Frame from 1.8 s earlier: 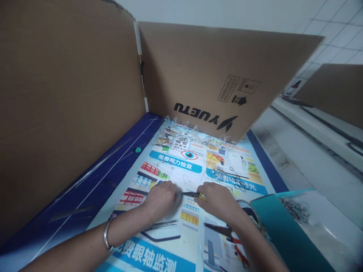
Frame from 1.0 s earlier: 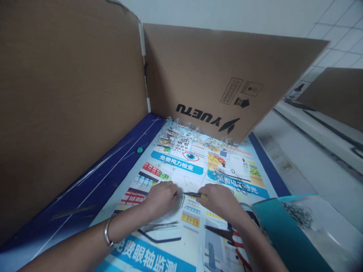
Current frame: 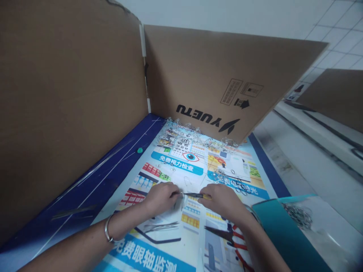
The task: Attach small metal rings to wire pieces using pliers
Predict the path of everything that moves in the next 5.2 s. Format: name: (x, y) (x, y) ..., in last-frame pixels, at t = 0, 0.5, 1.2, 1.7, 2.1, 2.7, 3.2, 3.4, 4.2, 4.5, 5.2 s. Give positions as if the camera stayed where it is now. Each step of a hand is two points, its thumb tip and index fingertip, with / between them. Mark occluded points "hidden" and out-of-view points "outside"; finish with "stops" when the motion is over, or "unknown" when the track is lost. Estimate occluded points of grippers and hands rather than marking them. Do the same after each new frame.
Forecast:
yellow-handled needle-nose pliers: (200, 196) (200, 196) (197, 185) (190, 185) (188, 186) (190, 187) (195, 179) (191, 183) (187, 187) stops
thin bent silver wire piece: hidden (180, 197) (177, 182) (179, 184) (179, 184) (179, 186) (173, 178) (171, 179) (173, 182) stops
left hand: (176, 194)/(177, 197) (174, 196)/(175, 200) (175, 184)/(174, 188) (178, 183)/(177, 188) (178, 181)/(177, 186) (177, 178)/(176, 184) (170, 170)/(169, 175) (170, 170)/(169, 175) (172, 173)/(170, 178) (172, 173)/(170, 179) (174, 174)/(175, 178)
right hand: (201, 199)/(202, 197) (202, 199)/(203, 199) (199, 188)/(198, 190) (193, 188)/(195, 196) (188, 188)/(192, 197) (187, 189)/(189, 194) (195, 183)/(196, 176) (195, 186)/(193, 178) (197, 189)/(189, 183) stops

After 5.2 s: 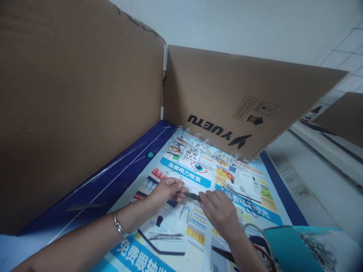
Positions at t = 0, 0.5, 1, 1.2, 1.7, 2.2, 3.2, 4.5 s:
yellow-handled needle-nose pliers: (197, 198) (197, 198) (199, 199) (200, 200) (199, 200) (199, 198) (189, 202) (190, 200)
right hand: (203, 201)/(199, 194) (203, 202)/(200, 195) (202, 202)/(201, 199) (202, 203)/(202, 203) (201, 203)/(201, 202) (202, 201)/(201, 197) (200, 205)/(192, 198) (198, 204)/(192, 196)

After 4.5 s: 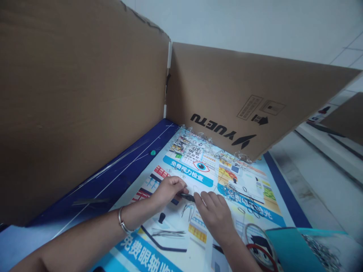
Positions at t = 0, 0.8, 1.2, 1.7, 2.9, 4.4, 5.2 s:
yellow-handled needle-nose pliers: (192, 199) (192, 199) (192, 200) (191, 199) (202, 196) (212, 193) (211, 200)
thin bent silver wire piece: (185, 190) (184, 190) (184, 191) (185, 190) (187, 187) (190, 187) (195, 191)
left hand: (186, 183)/(187, 190) (186, 184)/(186, 191) (185, 184)/(186, 191) (185, 182)/(186, 189) (185, 184)/(186, 190) (186, 186)/(186, 191) (189, 209)/(186, 205)
right hand: (201, 202)/(195, 195) (201, 203)/(194, 196) (200, 203)/(194, 196) (195, 203)/(194, 196) (202, 201)/(201, 196) (213, 197)/(212, 200) (213, 203)/(214, 204)

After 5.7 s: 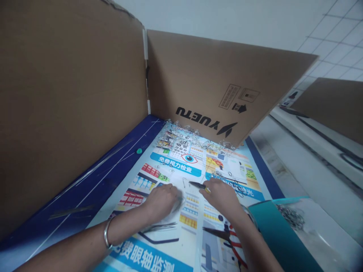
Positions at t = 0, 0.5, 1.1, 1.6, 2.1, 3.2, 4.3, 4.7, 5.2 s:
yellow-handled needle-nose pliers: (201, 187) (197, 186) (189, 182) (187, 184) (187, 183) (187, 189) stops
thin bent silver wire piece: hidden (180, 193) (182, 188) (182, 190) (183, 189) (172, 182) stops
left hand: (175, 196)/(175, 197) (175, 194)/(177, 197) (181, 189)/(178, 192) (181, 191)/(180, 193) (182, 190)/(179, 192) (171, 174)/(170, 179) stops
right hand: (203, 190)/(206, 189) (197, 189)/(198, 187) (186, 188)/(187, 190) (183, 190)/(184, 193) (182, 190)/(184, 193) (195, 190)/(190, 186) stops

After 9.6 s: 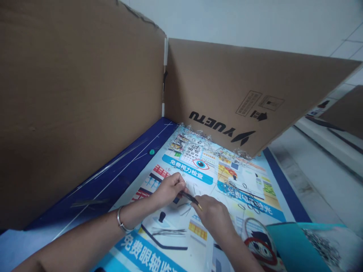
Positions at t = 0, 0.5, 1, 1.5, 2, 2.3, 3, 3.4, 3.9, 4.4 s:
yellow-handled needle-nose pliers: (195, 200) (196, 200) (201, 195) (199, 198) (206, 193) stops
thin bent silver wire piece: (185, 187) (185, 186) (186, 184) (186, 187) (188, 188) (189, 189) (191, 188) (192, 191) stops
left hand: (187, 183)/(184, 187) (186, 181)/(183, 185) (186, 182)/(184, 187) (188, 185)/(183, 189) (187, 188)/(186, 191) (187, 190)/(185, 194) (188, 190)/(188, 190) (183, 206)/(181, 204) (183, 204)/(180, 203) (178, 202)/(180, 203)
right hand: (193, 203)/(196, 204) (196, 201)/(195, 200) (198, 197)/(199, 197) (197, 200)/(198, 204) (205, 197)/(206, 198) (206, 196)/(207, 198) (205, 194)/(206, 194) (205, 192)/(205, 191) stops

